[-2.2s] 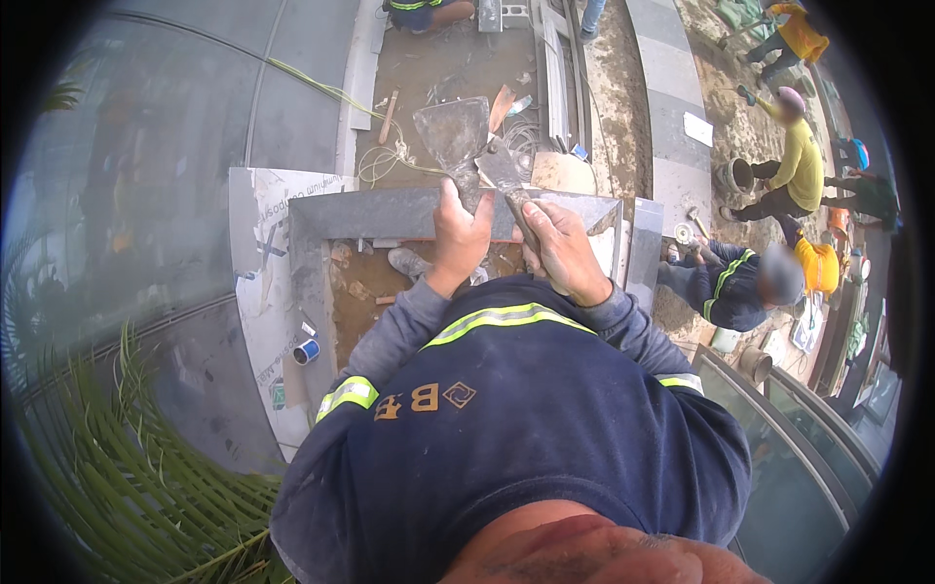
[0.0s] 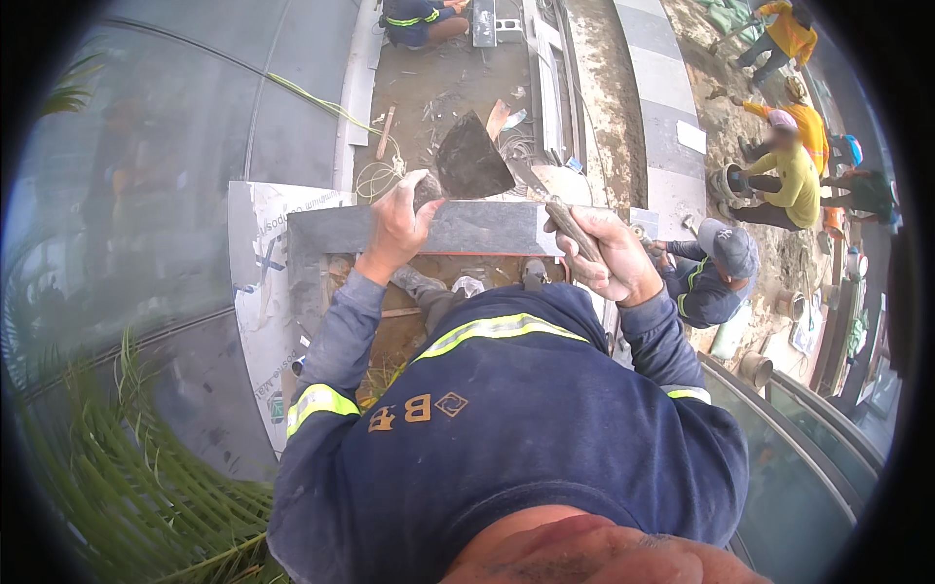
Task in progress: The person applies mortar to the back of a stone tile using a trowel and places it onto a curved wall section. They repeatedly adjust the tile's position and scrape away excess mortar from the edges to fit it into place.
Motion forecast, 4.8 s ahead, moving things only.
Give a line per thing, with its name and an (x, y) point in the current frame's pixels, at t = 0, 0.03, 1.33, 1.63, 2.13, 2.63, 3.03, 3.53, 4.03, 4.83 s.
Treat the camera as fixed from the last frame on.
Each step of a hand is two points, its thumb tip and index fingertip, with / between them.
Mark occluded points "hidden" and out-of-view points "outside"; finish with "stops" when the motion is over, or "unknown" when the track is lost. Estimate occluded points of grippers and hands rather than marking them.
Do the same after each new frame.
wide-blade scraper trowel: (460, 168) (461, 167) (453, 162) (473, 175) (468, 179) (511, 159) (510, 159) (529, 191) (472, 156) (500, 210)
narrow putty knife: (554, 207) (553, 210) (554, 120) (551, 134) (560, 157) (572, 118) (574, 168) (609, 159) (579, 180) (524, 171)
left hand: (439, 200)/(422, 170) (440, 199)/(424, 168) (432, 185)/(460, 195) (451, 190)/(452, 213) (447, 199)/(440, 216) (475, 176)/(502, 205) (479, 171)/(505, 200) (495, 198)/(516, 231) (471, 189)/(455, 194) (486, 236)/(476, 216)
right hand: (578, 206)/(548, 220) (579, 209)/(549, 225) (571, 145)/(561, 118) (574, 159)/(559, 121) (581, 183)/(568, 150) (584, 151)/(574, 116) (591, 200)/(564, 185) (617, 179)/(589, 187) (592, 212)/(577, 216) (536, 201)/(536, 190)

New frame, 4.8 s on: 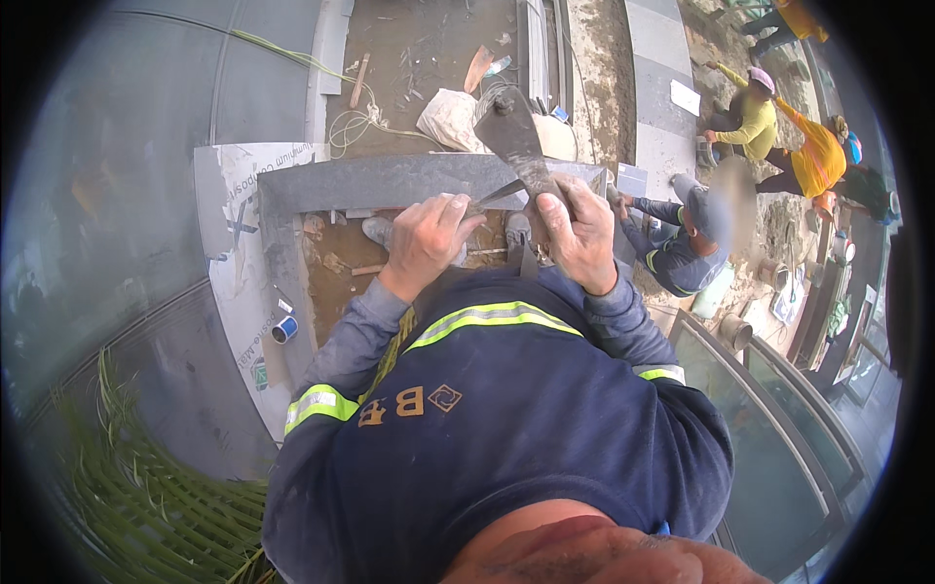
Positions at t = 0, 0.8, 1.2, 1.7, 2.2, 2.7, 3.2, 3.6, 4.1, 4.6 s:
wide-blade scraper trowel: (494, 197) (408, 185) stops
narrow putty knife: (526, 158) (525, 177) (532, 205) (521, 178) (510, 170) (514, 171) (512, 170) (513, 171) (510, 172) (502, 177)
left hand: (475, 222)/(464, 201) (422, 181)/(412, 198) (439, 179)/(417, 193) (477, 173)/(436, 179) (478, 172)/(434, 179) unknown
right hand: (539, 195)/(539, 179) (526, 182)/(530, 181) (534, 212)/(536, 213) (522, 187)/(527, 180) (511, 183)/(513, 171) (514, 184)/(516, 173) (512, 184)/(515, 172) (513, 185)/(515, 173) (509, 189)/(512, 176) (507, 193)/(506, 180)

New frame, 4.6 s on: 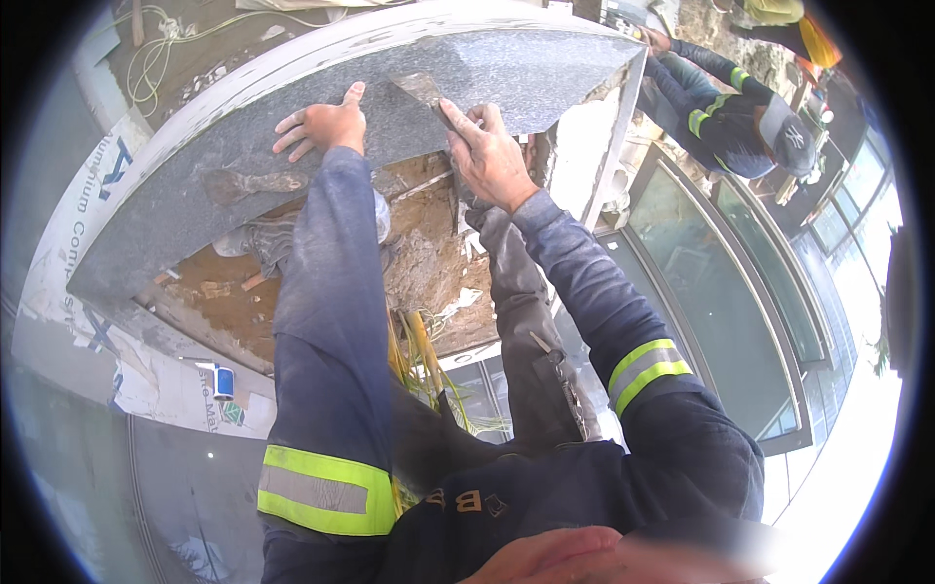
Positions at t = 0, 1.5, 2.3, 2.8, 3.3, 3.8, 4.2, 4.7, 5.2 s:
narrow putty knife: (434, 101) (484, 27) (474, 30) (485, 28) (504, 27) (551, 14) (491, 29) (572, 30) (617, 34)
right hand: (457, 139)/(448, 105) (498, 30)/(488, 21) (493, 47)/(482, 31) (509, 52)/(503, 34) (518, 38)/(514, 33) (559, 27)/(550, 16) (506, 43)/(490, 30) (584, 46)/(569, 33) (626, 50)/(617, 39)

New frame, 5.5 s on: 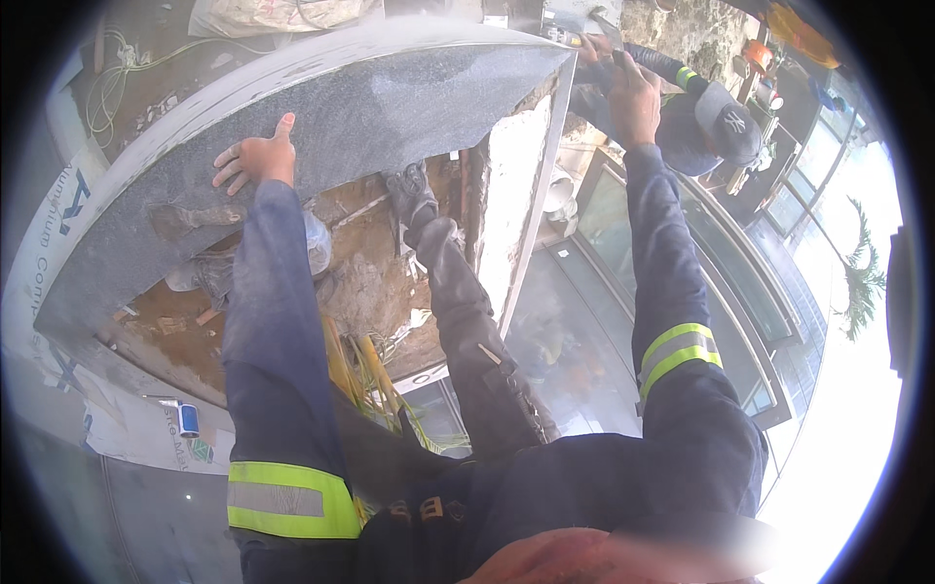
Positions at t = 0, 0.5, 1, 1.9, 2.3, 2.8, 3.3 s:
narrow putty knife: (615, 45) (602, 192) (611, 219) hidden outside hidden hidden
left hand: (292, 116)/(217, 164) (250, 193)/(224, 222) (207, 230)/(195, 239) unknown
right hand: (615, 69)/(621, 51) (609, 223)/(603, 204) (639, 257)/(606, 216) unknown

